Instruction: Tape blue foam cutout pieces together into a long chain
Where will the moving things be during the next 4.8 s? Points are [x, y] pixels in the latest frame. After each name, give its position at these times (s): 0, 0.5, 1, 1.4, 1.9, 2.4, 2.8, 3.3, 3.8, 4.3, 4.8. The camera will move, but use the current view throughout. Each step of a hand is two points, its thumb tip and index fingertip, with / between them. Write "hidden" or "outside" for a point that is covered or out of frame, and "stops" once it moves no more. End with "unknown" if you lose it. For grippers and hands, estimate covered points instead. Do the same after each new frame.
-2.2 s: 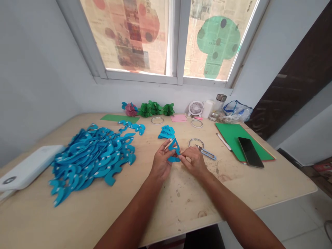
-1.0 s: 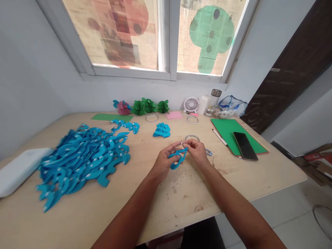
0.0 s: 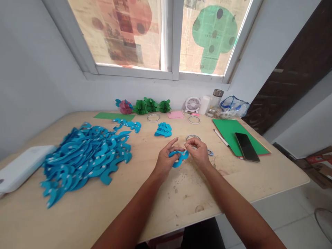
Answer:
blue foam cutout piece: [180, 157] [175, 151] [178, 155] [176, 154] [177, 154] [175, 158] [178, 159] [179, 160] [178, 160] stops
left hand: [182, 155]/[178, 139] [178, 150]/[170, 139] [179, 150]/[171, 139] [178, 149]/[169, 139] [178, 148]/[169, 139] [177, 150]/[168, 139] [179, 150]/[170, 140] [177, 152]/[173, 138] [177, 154]/[176, 138] [177, 155]/[178, 140] [177, 155]/[178, 139]
right hand: [186, 145]/[187, 148] [182, 148]/[183, 149] [181, 150]/[182, 152] [181, 149]/[182, 151] [182, 149]/[182, 152] [180, 152]/[182, 155] [180, 150]/[180, 151] [181, 150]/[182, 152] [182, 151]/[182, 153] stops

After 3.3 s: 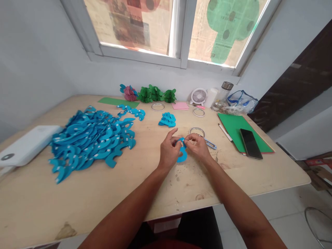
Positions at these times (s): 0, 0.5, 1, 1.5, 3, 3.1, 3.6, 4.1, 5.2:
blue foam cutout piece: [183, 151] [181, 151] [181, 149] [181, 148] [180, 152] [180, 151] [182, 156] [182, 156] [175, 144]
left hand: [181, 143]/[178, 129] [181, 145]/[181, 129] [181, 145]/[183, 131] [181, 145]/[183, 130] [182, 144]/[178, 128] [183, 144]/[178, 129] [189, 148]/[188, 135] [190, 149]/[189, 136] [175, 137]/[166, 127]
right hand: [185, 142]/[185, 143] [186, 143]/[186, 145] [185, 144]/[186, 146] [186, 145]/[186, 146] [185, 143]/[185, 144] [185, 143]/[185, 144] [189, 137]/[188, 137] [189, 137]/[190, 140] [179, 146]/[181, 135]

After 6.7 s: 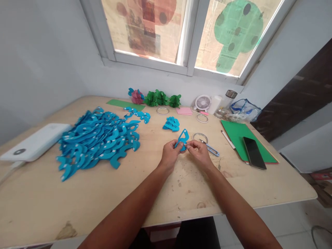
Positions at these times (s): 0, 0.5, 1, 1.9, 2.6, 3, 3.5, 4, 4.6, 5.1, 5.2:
blue foam cutout piece: [183, 140] [183, 141] [182, 141] [183, 140] [188, 140] [187, 144] [188, 150] [189, 153] hidden hidden hidden
left hand: [186, 143]/[185, 144] [186, 143]/[185, 144] [186, 144]/[185, 144] [187, 145]/[184, 145] [187, 145]/[186, 141] [189, 146]/[188, 143] [192, 151]/[190, 152] [190, 156]/[191, 155] [111, 142]/[109, 132] [171, 132]/[171, 132] [173, 132]/[174, 131]
right hand: [188, 147]/[186, 148] [188, 147]/[186, 148] [188, 147]/[186, 149] [189, 147]/[186, 147] [190, 145]/[190, 148] [189, 147]/[189, 150] [190, 143]/[191, 148] [192, 141]/[191, 144] [201, 137]/[198, 139] [203, 137]/[201, 144] [203, 137]/[201, 144]

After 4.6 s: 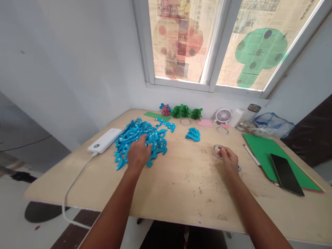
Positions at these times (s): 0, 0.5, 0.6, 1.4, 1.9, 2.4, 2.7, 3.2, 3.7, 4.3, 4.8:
blue foam cutout piece: hidden hidden hidden [213, 147] [208, 158] [206, 160] stops
left hand: [150, 144]/[149, 137] [193, 141]/[193, 141] [195, 141]/[195, 141] [210, 156]/[211, 153] [209, 147]/[207, 149] [208, 153]/[207, 153] stops
right hand: [222, 148]/[219, 150] [224, 148]/[222, 155] [224, 148]/[222, 154] [222, 148]/[218, 150] [209, 155]/[209, 160] [225, 154]/[223, 153] [226, 155]/[223, 153] [226, 156]/[222, 153] [226, 156]/[222, 154] [226, 156]/[223, 153] [223, 154]/[222, 155]

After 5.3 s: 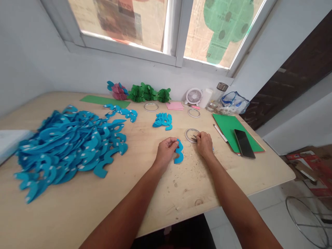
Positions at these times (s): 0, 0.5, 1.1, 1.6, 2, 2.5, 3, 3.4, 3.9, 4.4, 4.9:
right hand: [198, 137]/[197, 139] [199, 137]/[198, 139] [190, 137]/[190, 138] [184, 141]/[184, 142] [182, 142]/[183, 142] [182, 142]/[182, 143] stops

